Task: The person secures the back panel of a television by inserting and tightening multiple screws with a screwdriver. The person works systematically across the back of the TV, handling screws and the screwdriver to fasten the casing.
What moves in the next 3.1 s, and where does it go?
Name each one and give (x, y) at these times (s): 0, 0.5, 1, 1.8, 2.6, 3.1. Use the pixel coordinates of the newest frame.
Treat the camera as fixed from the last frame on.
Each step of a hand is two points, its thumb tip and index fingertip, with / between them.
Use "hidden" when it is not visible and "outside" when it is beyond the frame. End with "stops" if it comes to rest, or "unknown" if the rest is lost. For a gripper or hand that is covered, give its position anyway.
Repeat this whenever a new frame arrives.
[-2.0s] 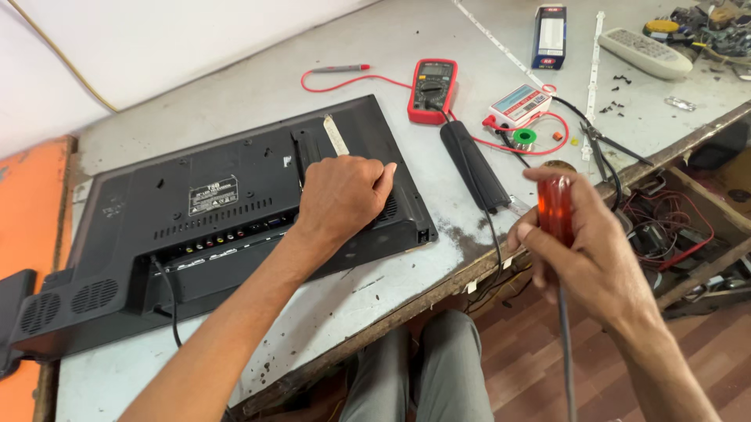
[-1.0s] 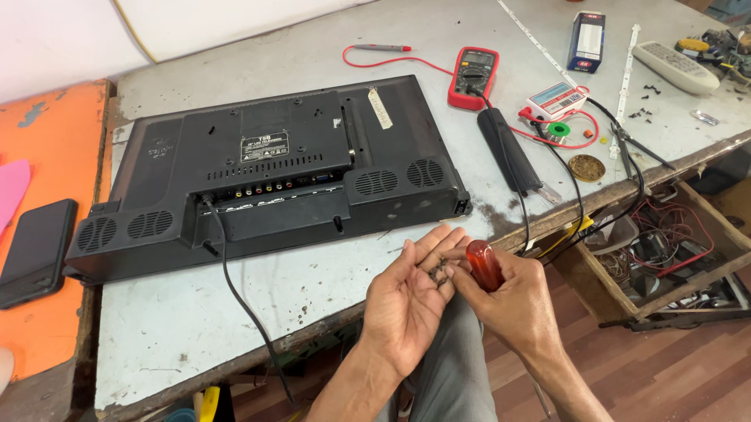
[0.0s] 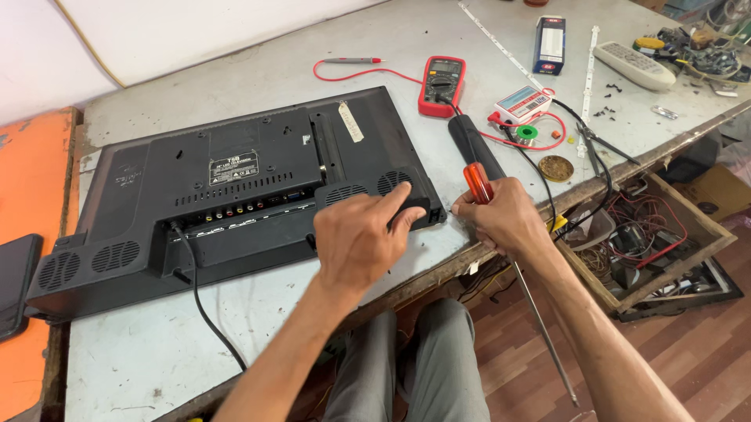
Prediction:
long screwdriver with orange-red handle: (507, 249) (502, 245) (502, 235) (535, 148) (477, 56) (477, 61)
left hand: (420, 217)/(405, 191) (413, 213)/(394, 183) (411, 210)/(394, 184) (414, 206)/(389, 198) (450, 198)/(445, 197) (445, 195)/(437, 197)
right hand: (456, 207)/(463, 217) (448, 208)/(457, 214) (446, 208)/(451, 214) (499, 145)/(526, 83) (480, 23)/(477, 21) (476, 22)/(474, 31)

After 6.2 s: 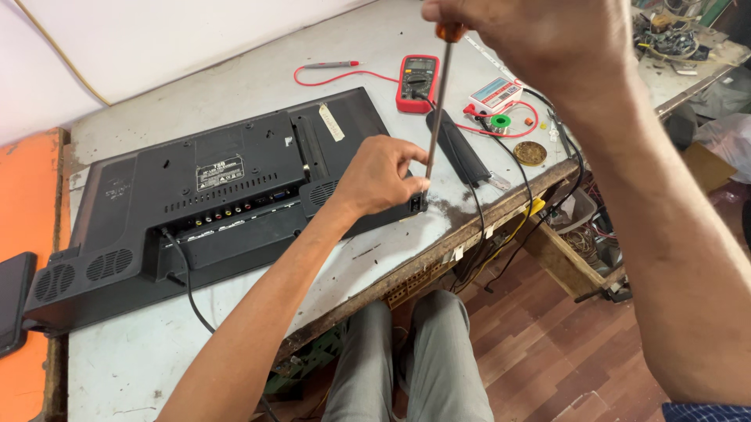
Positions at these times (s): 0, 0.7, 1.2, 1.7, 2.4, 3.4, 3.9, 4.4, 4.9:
long screwdriver with orange-red handle: hidden (435, 57) (437, 59) (531, 31) (516, 60) (532, 76) (536, 73) (462, 49) (455, 54)
left hand: (422, 184)/(426, 163) (408, 192)/(428, 153) (406, 189)/(425, 156) (382, 134)/(401, 125) (402, 145)/(416, 145) (399, 126)/(413, 126) (426, 144)/(431, 138) (436, 174)/(449, 162) (437, 173)/(442, 163)

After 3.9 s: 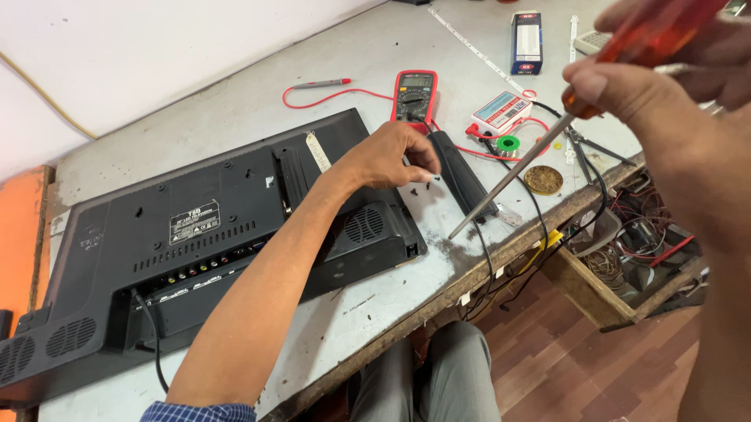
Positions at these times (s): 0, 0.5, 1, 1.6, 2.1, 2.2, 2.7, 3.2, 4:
long screwdriver with orange-red handle: (563, 122) (458, 110) (449, 113) (441, 131) (449, 114) (451, 111) (475, 123) (523, 159) (649, 159)
left hand: (427, 181)/(432, 173) (437, 238)/(453, 220) (438, 234)/(445, 219) (435, 237)/(458, 223) (444, 226)/(452, 217) (446, 229)/(445, 219) (452, 235)/(442, 225) (454, 246)/(441, 233) (416, 262)/(411, 261)
right hand: (577, 75)/(589, 48) (469, 55)/(481, 49) (469, 74)/(488, 52) (450, 46)/(465, 66) unknown

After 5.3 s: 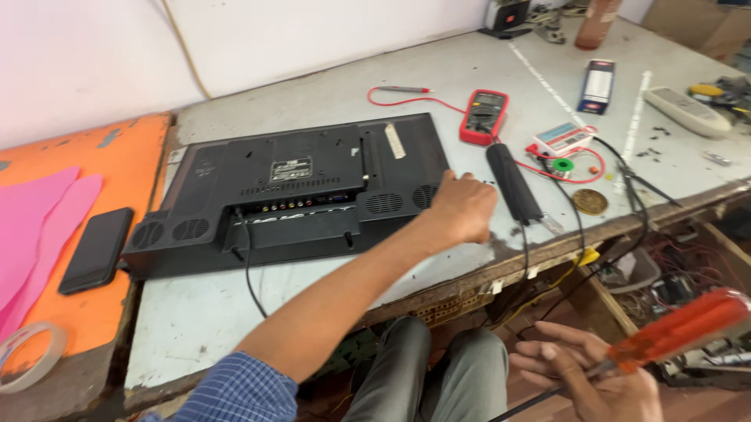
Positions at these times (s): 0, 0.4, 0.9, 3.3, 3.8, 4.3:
long screwdriver with orange-red handle: (593, 373) (558, 383) (549, 391) hidden hidden (584, 125)
left hand: (479, 236)/(478, 216) (470, 230)/(464, 222) (466, 236)/(461, 224) (416, 124)/(423, 128) (407, 113)/(419, 120) (405, 113)/(414, 122)
right hand: (556, 344)/(549, 334) (525, 357)/(521, 350) (522, 364)/(517, 359) unknown

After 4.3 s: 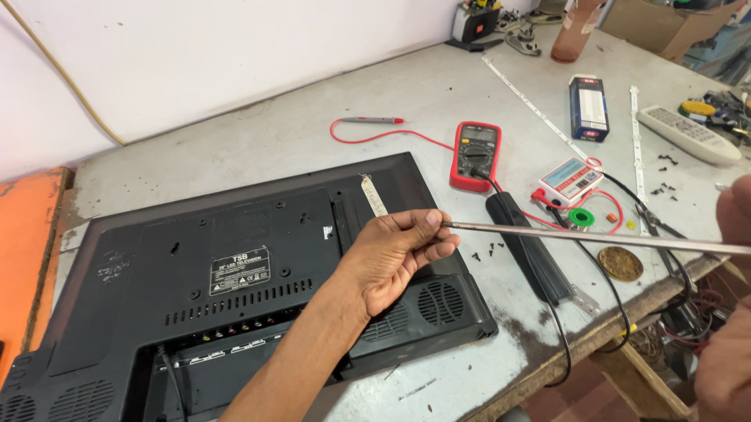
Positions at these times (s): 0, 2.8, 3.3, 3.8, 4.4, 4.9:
long screwdriver with orange-red handle: (710, 247) hidden hidden outside outside outside
left hand: (433, 214)/(444, 221) (477, 363)/(443, 241) (459, 367)/(439, 272) (487, 362)/(456, 275) (478, 315)/(465, 272) (512, 268)/(518, 244)

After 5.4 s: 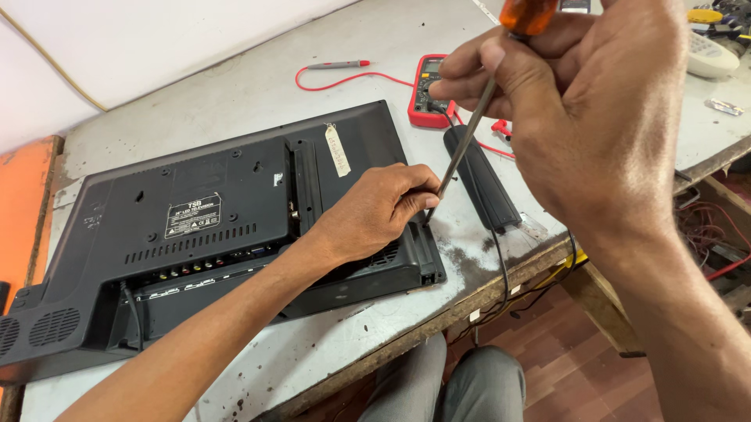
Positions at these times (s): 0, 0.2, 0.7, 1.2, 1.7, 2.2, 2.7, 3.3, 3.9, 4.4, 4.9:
long screwdriver with orange-red handle: (508, 49) (501, 52) (485, 57) (475, 54) (453, 52) (452, 51) (447, 47) (448, 56) outside (712, 32) (673, 24)
left hand: (439, 199)/(436, 195) (437, 200)/(432, 197) (432, 203)/(426, 202) (436, 202)/(427, 206) (439, 201)/(428, 207) (435, 204)/(424, 212) (431, 204)/(427, 212) (429, 207)/(423, 215) (406, 185)/(416, 167) (420, 188)/(427, 183) (420, 185)/(427, 184)
right hand: (507, 25)/(501, 18) (500, 27)/(488, 29) (484, 38)/(476, 31) (446, 57)/(454, 22) (431, 86)/(437, 64) (426, 100)/(431, 76) (433, 112)/(426, 89) (433, 122)/(427, 104) (562, 75)/(568, 47) (593, 105)/(611, 80) (565, 97)/(587, 73)

